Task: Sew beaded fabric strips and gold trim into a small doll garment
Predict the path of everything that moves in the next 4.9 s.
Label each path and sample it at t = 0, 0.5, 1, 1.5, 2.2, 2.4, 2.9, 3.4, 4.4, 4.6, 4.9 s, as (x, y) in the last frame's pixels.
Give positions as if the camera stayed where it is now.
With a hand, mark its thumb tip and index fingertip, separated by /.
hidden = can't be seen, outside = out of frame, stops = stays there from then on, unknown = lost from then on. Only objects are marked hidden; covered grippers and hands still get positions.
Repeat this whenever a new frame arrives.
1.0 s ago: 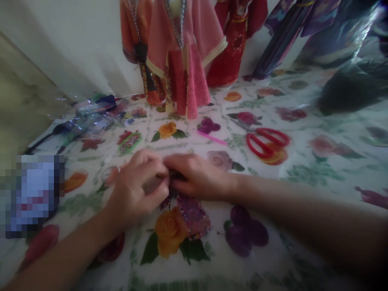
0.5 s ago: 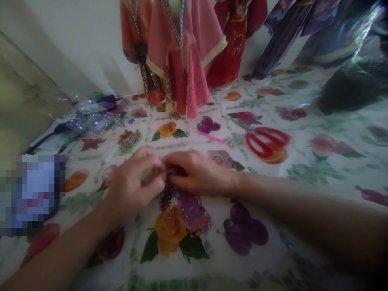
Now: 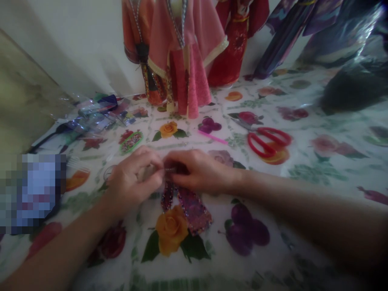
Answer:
left hand: (161, 170)/(163, 174) (158, 170)/(160, 173) (158, 169)/(159, 173) (159, 169)/(160, 171) (158, 169)/(159, 173) (158, 170)/(160, 172) (159, 170)/(162, 171) (158, 168)/(160, 169) (158, 169)/(165, 161) stops
right hand: (175, 175)/(169, 174) (175, 174)/(166, 171) (180, 170)/(166, 169) (178, 168)/(167, 168) (174, 166)/(166, 166) (173, 166)/(166, 167) (172, 167)/(166, 168) (171, 166)/(169, 170) (170, 165)/(172, 171) stops

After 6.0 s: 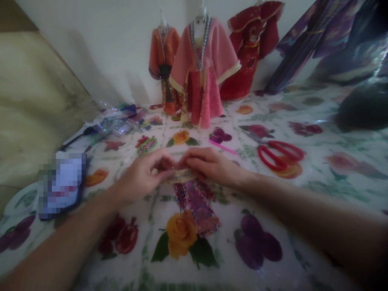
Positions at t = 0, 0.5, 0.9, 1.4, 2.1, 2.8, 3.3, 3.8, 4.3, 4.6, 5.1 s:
purple beaded doll garment with gold trim: (196, 202) (189, 201) (189, 204) (189, 204) (189, 205) (186, 207) (183, 205) (182, 206) (183, 208) (184, 208) (178, 208)
left hand: (177, 172)/(176, 167) (169, 166)/(174, 167) (177, 173)/(173, 179) (172, 173)/(169, 178) (177, 176)/(178, 174) (179, 176)/(175, 181) (174, 176)/(171, 181) (167, 177)/(166, 182) (179, 174)/(183, 173) (178, 175)/(177, 179) (179, 175)/(177, 177)
right hand: (189, 162)/(181, 168) (188, 171)/(182, 173) (185, 172)/(183, 175) (185, 171)/(186, 175) (182, 168)/(188, 176) (185, 173)/(182, 175) (184, 173)/(187, 177) (184, 174)/(189, 177) (182, 175)/(186, 178) (183, 175)/(183, 177) (186, 168)/(182, 174)

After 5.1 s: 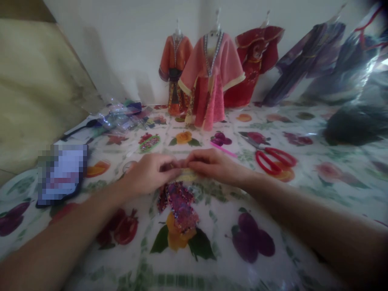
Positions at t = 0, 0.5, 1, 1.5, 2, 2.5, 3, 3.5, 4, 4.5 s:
purple beaded doll garment with gold trim: (180, 202) (181, 202) (181, 203) (182, 202) (182, 210) (184, 211) (185, 213) (181, 197) (187, 200) (188, 196)
thin white tape strip: hidden hidden hidden hidden hidden hidden hidden (193, 148) (194, 163) (191, 154)
left hand: (182, 171)/(180, 174) (183, 172)/(179, 175) (184, 172)/(182, 175) (185, 172)/(183, 176) (184, 177)/(187, 179) (184, 177)/(188, 178) (185, 179)/(189, 178) (183, 165)/(187, 167) (186, 174)/(190, 178) (185, 170)/(188, 173)
right hand: (189, 165)/(185, 170) (188, 171)/(188, 175) (188, 170)/(187, 173) (187, 168)/(190, 173) (190, 154)/(189, 156) (144, 161)/(144, 163) unknown

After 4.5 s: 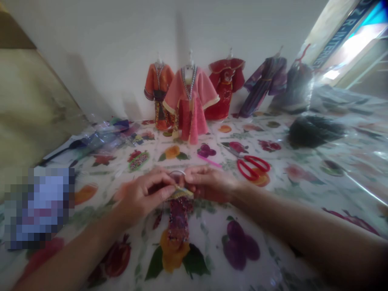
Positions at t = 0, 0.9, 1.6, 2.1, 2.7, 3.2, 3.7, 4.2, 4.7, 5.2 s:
purple beaded doll garment with gold trim: (179, 214) (178, 217) (174, 222) (177, 228) (179, 230) stops
thin white tape strip: (179, 172) (183, 177) (182, 183) (181, 195) (180, 193) stops
left hand: (174, 188)/(177, 191) (177, 193)/(179, 197) (176, 198)/(179, 203) (177, 207)/(181, 213) (177, 208)/(180, 214) (177, 205)/(180, 212) (176, 202)/(181, 208) stops
right hand: (187, 177)/(185, 183) (188, 173)/(187, 187) (186, 177)/(188, 188) (183, 189)/(188, 197) (184, 188)/(187, 196) (185, 186)/(187, 193) (188, 183)/(191, 192) (185, 189)/(192, 195) (187, 190)/(193, 196) (181, 189)/(189, 196)

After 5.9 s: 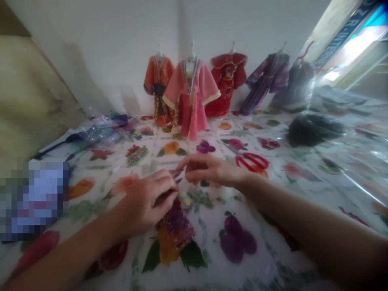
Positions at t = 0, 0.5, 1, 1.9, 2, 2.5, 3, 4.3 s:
red-handled scissors: (247, 158) (247, 158) (247, 158) (254, 159) (256, 159) (211, 188) (208, 186) (206, 189)
thin white tape strip: (181, 175) (176, 173) (173, 169) (173, 169) (173, 169) (174, 169) (176, 172) (178, 171)
right hand: (186, 177)/(178, 172) (182, 175)/(181, 170) (208, 142)/(207, 142) (255, 166)/(252, 153) (256, 167)/(251, 153) (212, 199)/(201, 166) (209, 193)/(196, 170) (208, 194)/(194, 173)

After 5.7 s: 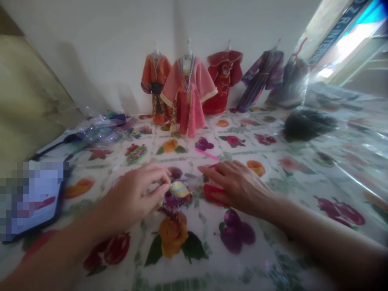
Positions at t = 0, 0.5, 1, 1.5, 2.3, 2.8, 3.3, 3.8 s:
purple beaded doll garment with gold trim: (176, 197) (182, 198) (184, 193) (190, 196) (197, 207) (191, 207) stops
red-handled scissors: (209, 189) (208, 196) (225, 173) (230, 168) (239, 158) stops
thin white tape strip: hidden hidden hidden hidden (203, 183) (204, 188) (207, 191) (208, 204)
left hand: (169, 185)/(168, 192) (180, 185)/(181, 190) (175, 180)/(178, 182) (183, 189)/(185, 196) (194, 197)/(196, 204) (194, 193)/(195, 196) (191, 193)/(195, 195) (192, 194)/(198, 195)
right hand: (209, 188)/(201, 170) (206, 192)/(197, 175) (221, 171)/(216, 151) unknown

